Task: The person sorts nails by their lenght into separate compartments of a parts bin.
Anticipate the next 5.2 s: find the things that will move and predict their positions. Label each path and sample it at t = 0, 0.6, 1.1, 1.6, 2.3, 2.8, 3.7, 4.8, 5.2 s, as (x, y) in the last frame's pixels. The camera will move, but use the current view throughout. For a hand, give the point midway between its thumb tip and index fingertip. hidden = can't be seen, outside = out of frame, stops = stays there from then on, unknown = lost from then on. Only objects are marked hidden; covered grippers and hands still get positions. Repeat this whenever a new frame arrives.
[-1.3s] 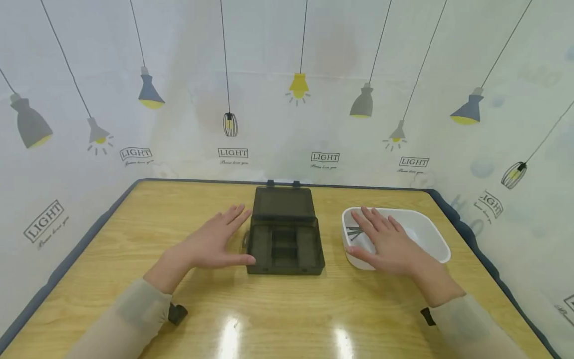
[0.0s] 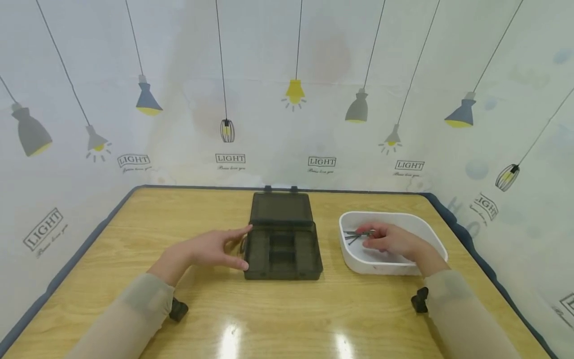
long dark metal nail: hidden hidden hidden hidden (363, 231) (361, 225) (333, 214) (293, 221) (287, 219)
right hand: (356, 235) (357, 236) (359, 239) (358, 240) (363, 233) (362, 227) (331, 217) (293, 219) (289, 224)

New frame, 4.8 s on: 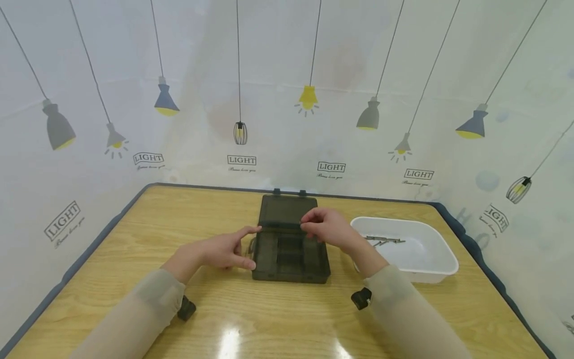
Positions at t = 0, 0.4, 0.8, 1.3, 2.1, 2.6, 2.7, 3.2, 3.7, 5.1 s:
long dark metal nail: (302, 224) (296, 222) (286, 232) (275, 235) hidden hidden hidden hidden hidden hidden
right hand: (302, 222) (297, 227) (287, 236) (277, 239) (278, 239) (333, 224) (346, 225) (366, 242) (364, 245) (368, 241)

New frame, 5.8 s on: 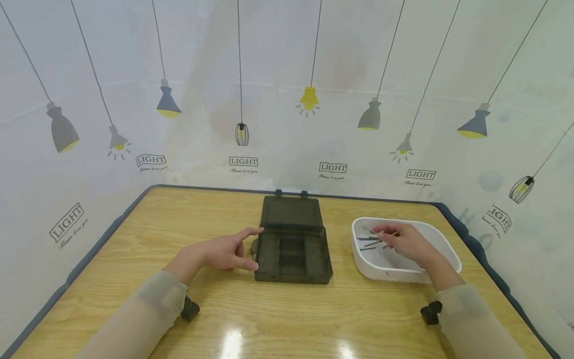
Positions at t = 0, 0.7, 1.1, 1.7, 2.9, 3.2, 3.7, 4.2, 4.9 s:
long dark metal nail: (372, 232) (351, 219) (334, 220) (306, 224) (281, 237) (275, 240) (275, 241) hidden hidden
right hand: (370, 230) (349, 221) (332, 222) (309, 227) (283, 234) (277, 238) (276, 240) (294, 235) (360, 234)

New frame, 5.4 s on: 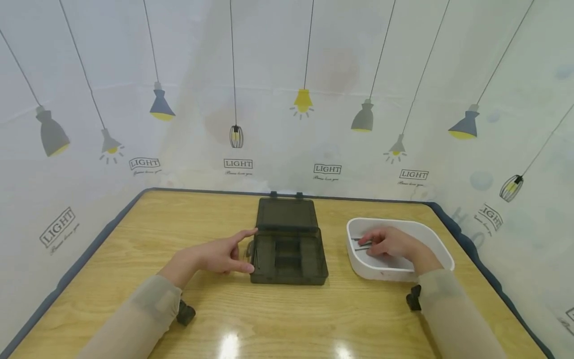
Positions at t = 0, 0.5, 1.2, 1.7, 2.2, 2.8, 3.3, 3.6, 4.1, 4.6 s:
long dark metal nail: hidden hidden hidden (366, 247) (370, 237) (363, 222) (340, 225) (323, 230) (298, 234) (274, 244)
right hand: (360, 245) (365, 246) (367, 249) (366, 246) (365, 236) (357, 222) (337, 219) (322, 224) (299, 228) (276, 238)

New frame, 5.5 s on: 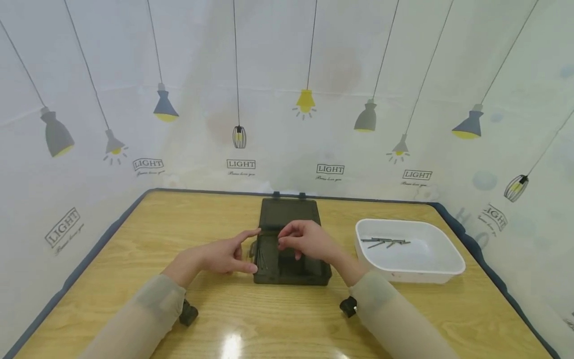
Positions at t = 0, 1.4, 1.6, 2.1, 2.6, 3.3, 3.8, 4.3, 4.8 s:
long dark metal nail: (377, 244) (377, 244) (377, 244) (378, 247) (379, 249) (385, 237) (379, 226) (363, 219) (340, 219)
right hand: (281, 238) (377, 243) (376, 242) (376, 245) (378, 246) (380, 239) (373, 227) (359, 219) (336, 216)

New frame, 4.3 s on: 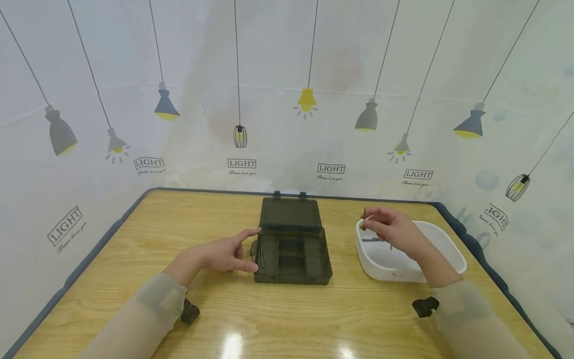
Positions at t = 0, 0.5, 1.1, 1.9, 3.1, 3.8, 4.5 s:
long dark metal nail: (364, 218) (340, 218) (301, 233) (279, 245) (267, 256) stops
right hand: (360, 218) (336, 216) (302, 228) (281, 240) (294, 238) (362, 227) (368, 238)

